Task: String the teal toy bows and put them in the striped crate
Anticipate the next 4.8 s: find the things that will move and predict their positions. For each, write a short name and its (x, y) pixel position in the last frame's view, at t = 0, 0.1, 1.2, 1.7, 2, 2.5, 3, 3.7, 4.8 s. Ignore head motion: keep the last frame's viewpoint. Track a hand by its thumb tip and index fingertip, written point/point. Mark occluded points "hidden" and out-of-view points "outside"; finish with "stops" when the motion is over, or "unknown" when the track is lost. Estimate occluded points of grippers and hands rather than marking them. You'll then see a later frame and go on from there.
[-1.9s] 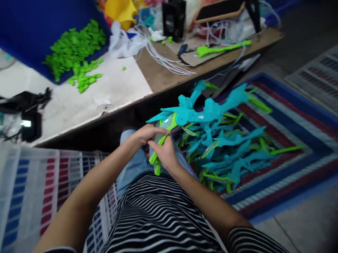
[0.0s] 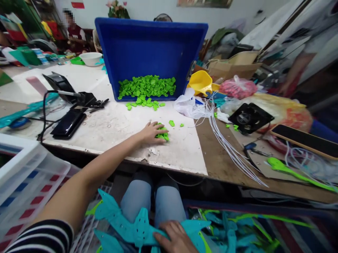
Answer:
teal toy bow with green tips: hidden (141, 229) (149, 219) (151, 219) (151, 219) (153, 222) (152, 217) (154, 215) (162, 207)
handful of small green plastic pieces: (162, 134) (162, 135) (155, 133) stops
small green plastic cap: hidden hidden (186, 152) (186, 152) (184, 151) (174, 177) (155, 216) (155, 213) hidden
left hand: (166, 141)/(168, 130) (163, 145)/(166, 128) (153, 222)/(156, 203) unknown

